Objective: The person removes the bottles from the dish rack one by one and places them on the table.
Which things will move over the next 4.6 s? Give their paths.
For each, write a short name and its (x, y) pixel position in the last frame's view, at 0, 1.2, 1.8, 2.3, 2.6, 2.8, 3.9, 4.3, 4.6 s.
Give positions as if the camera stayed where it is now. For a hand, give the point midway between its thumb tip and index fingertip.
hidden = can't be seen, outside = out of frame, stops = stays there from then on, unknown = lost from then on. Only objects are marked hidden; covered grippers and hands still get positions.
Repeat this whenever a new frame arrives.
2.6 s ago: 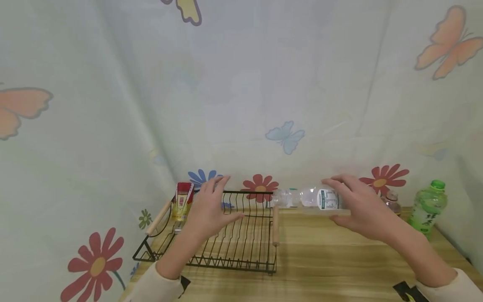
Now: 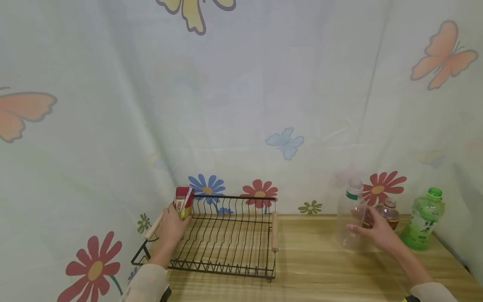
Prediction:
bottle with red and yellow label: (183, 206) (184, 206) (186, 204) (198, 193) (214, 189) (234, 197) (294, 253) (297, 252) (298, 253)
left hand: (179, 208) (178, 209) (180, 209) (192, 197) (208, 196) (227, 205) (280, 250) (284, 248) (285, 248)
right hand: (344, 212) (346, 215) (345, 217) (350, 226) (357, 231) (358, 230) (293, 251) stops

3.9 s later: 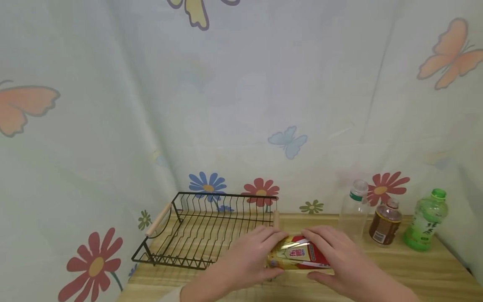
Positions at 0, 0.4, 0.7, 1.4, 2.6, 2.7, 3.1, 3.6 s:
bottle with red and yellow label: (297, 253) (299, 251) (299, 252) (313, 229) (314, 213) (313, 214) (312, 222) (313, 224)
left hand: (282, 250) (286, 247) (287, 248) (268, 238) (243, 267) stops
right hand: (295, 250) (296, 247) (294, 247) (312, 228) (308, 210) (307, 212) (306, 217) (307, 220)

